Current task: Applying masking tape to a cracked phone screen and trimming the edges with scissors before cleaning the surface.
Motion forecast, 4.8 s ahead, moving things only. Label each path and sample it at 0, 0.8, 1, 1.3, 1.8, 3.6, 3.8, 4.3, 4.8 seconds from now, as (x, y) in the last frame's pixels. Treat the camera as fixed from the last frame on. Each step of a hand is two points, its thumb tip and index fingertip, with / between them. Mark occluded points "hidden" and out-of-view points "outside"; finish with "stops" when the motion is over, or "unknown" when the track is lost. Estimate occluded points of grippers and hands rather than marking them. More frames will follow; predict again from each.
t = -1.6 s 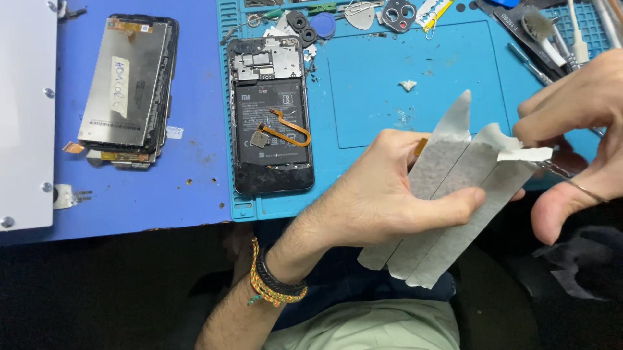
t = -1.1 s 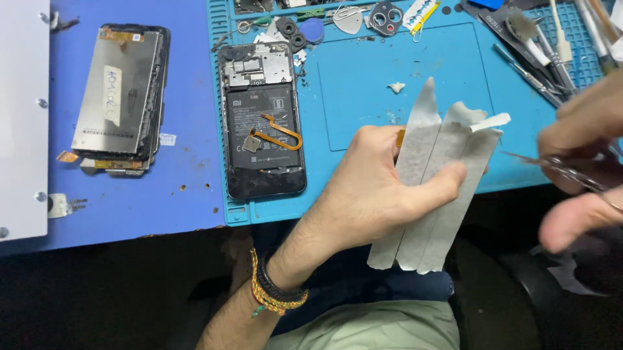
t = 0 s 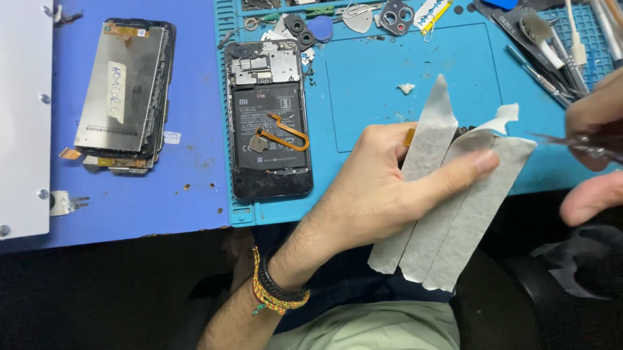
phone screen covered in masking tape: (450, 206) (447, 211) (448, 214) (444, 218) (445, 217) (449, 232) (446, 231) (443, 231) (441, 239)
small silver scissors: (586, 147) (557, 155) (548, 158) (529, 154) (536, 160) (586, 152) (574, 167) (561, 159) (536, 167)
left hand: (486, 162)/(439, 189) (473, 166)/(431, 199) (475, 172)/(442, 204) (476, 173)/(430, 201) (461, 144)/(410, 181) (495, 183)/(445, 204) (495, 188)/(431, 203) (493, 187)/(437, 204) (493, 198)/(439, 209)
right hand: (548, 230)/(588, 171) (529, 222)/(578, 160) (526, 228)/(561, 167) (512, 219)/(522, 168) (510, 226)/(539, 166) (555, 237)/(611, 182) (564, 244)/(616, 191) (542, 231)/(594, 181) (525, 232)/(552, 182)

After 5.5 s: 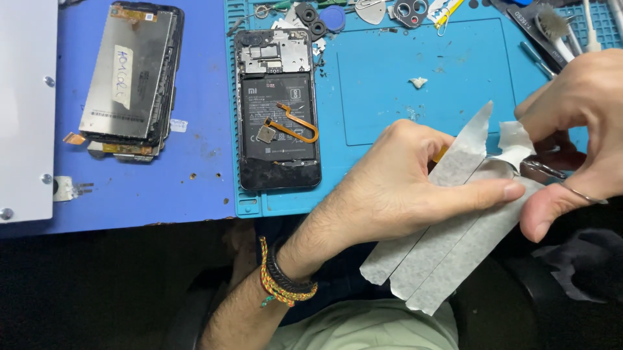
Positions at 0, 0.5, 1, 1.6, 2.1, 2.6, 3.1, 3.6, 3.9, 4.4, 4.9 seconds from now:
phone screen covered in masking tape: (452, 233) (451, 227) (477, 215) (481, 221) (483, 223) (474, 224) (472, 223) (474, 224) (481, 215) (471, 218) (478, 221)
small silver scissors: (545, 170) (540, 166) (586, 124) (565, 164) (568, 170) (560, 167) (552, 168) (555, 170) (564, 155) (551, 164) (550, 168)
masking tape offcut: hidden hidden (568, 98) (533, 138) (538, 143) (533, 137) (527, 135) (525, 135) (525, 117) (512, 119) (525, 121)
left hand: (515, 190)/(456, 207) (518, 192)/(450, 206) (491, 174)/(441, 192) (513, 192)/(478, 170) (512, 181)/(484, 177) (511, 179)/(493, 170) (511, 182)/(494, 173) (512, 182)/(497, 177) (509, 179)/(513, 165) (508, 164)/(482, 177) (515, 174)/(491, 184)
right hand: (529, 235)/(541, 188) (539, 226)/(567, 177) (561, 204)/(599, 166) (534, 233)/(531, 168) (536, 235)/(524, 173) (522, 229)/(552, 173) (514, 225)/(521, 171) (542, 240)/(530, 176) (548, 229)/(544, 158) (531, 233)/(542, 171) (518, 233)/(517, 164)

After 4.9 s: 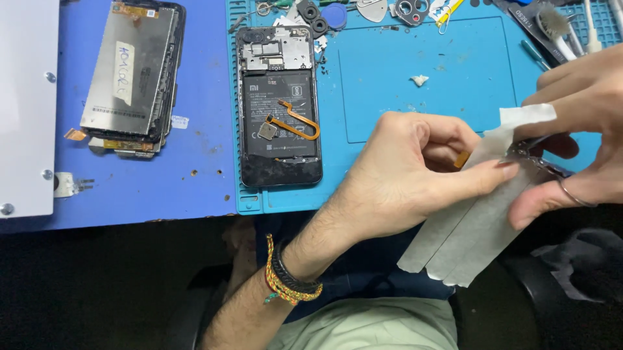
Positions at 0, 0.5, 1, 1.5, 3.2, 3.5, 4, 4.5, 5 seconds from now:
phone screen covered in masking tape: (473, 216) (474, 231) (473, 226) (469, 227) (464, 216) (461, 215) (458, 216) (456, 226) (456, 224)
small silver scissors: (545, 165) (553, 162) (543, 166) (542, 162) hidden (569, 168) (561, 162) (572, 166) (566, 150)
masking tape offcut: (521, 119) (519, 116) (523, 122) (527, 124) (536, 120) (537, 123) (531, 130) (539, 142) (547, 119)
left hand: (509, 169)/(486, 180) (514, 166)/(476, 187) (516, 169)/(485, 184) (515, 168)/(465, 184) (511, 170)/(492, 161) (513, 178)/(494, 167) (511, 181)/(496, 172) (515, 184)/(498, 183) (515, 188)/(498, 184)
right hand: (514, 229)/(513, 161) (536, 240)/(534, 171) (526, 236)/(518, 172) (527, 227)/(550, 179) unknown

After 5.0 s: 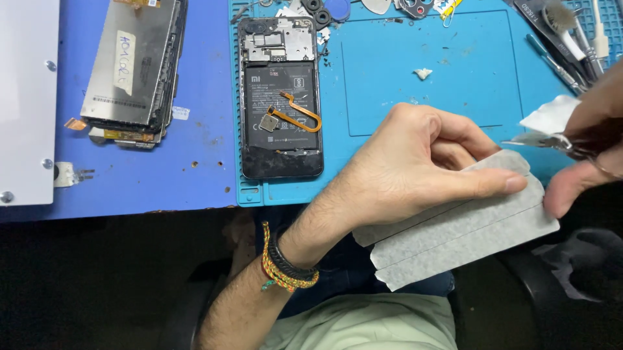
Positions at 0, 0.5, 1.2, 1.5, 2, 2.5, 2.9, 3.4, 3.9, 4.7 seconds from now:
phone screen covered in masking tape: (458, 220) (360, 109) (347, 121) (350, 121) (418, 142) stops
small silver scissors: (569, 148) (577, 131) (446, 63) (443, 64) (558, 97) (527, 105) (510, 115) (595, 105) (508, 109) (508, 109)
masking tape offcut: (551, 117) (566, 106) (432, 28) (431, 34) (564, 66) (526, 71) (506, 106) (366, 124) (447, 160) (534, 199)
left hand: (518, 183)/(501, 181) (402, 20)/(362, 4) (337, 67)/outside (346, 66)/outside (467, 80)/(470, 61) (466, 69)/(467, 73) (522, 114)/(523, 96) (349, 103)/(373, 98) (455, 156)/(468, 146) outside/(622, 223)
right hand: (555, 212)/outside (548, 181)/(582, 142) (433, 90)/(466, 53) (432, 77)/(481, 62) (515, 117)/(504, 104) (499, 140)/(496, 99) (479, 123)/(532, 120) (564, 146)/(570, 54) (589, 99)/(562, 89) (499, 202)/(488, 187)

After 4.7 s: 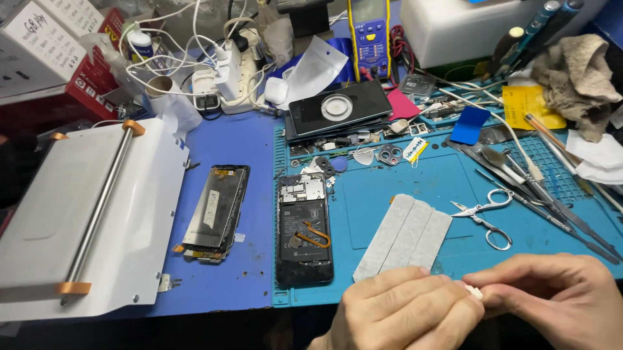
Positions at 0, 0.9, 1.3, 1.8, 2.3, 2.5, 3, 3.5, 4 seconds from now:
phone screen covered in masking tape: (404, 243) (404, 243) (404, 243) (404, 243) (404, 243) (414, 240) (411, 281) (390, 270) (392, 274)
left hand: (478, 307)/(475, 302) outside/(518, 333) unknown
right hand: (478, 297)/(466, 283) outside/(506, 325) unknown

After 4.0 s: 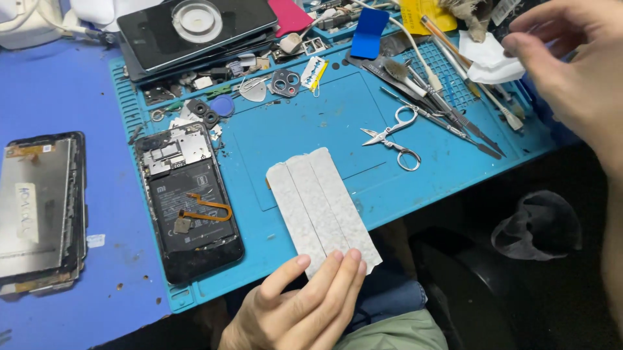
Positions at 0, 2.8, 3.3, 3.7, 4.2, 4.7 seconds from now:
phone screen covered in masking tape: (321, 216) (312, 206) (312, 207) (313, 209) (309, 208) (273, 210)
white cleaning wipe: (491, 58) (492, 61) (541, 9) outside outside outside
left hand: (357, 271)/(362, 270) (350, 250)/(354, 246) (351, 250)/(355, 245) (353, 249)/(360, 245) (352, 245)/(358, 242) (332, 259)/(331, 242)
right hand: (505, 36)/(510, 30) (482, 83)/(473, 1) (477, 60)/(477, 40) (477, 43)/(489, 15) (535, 33)/(516, 24) (437, 82)/(467, 69)

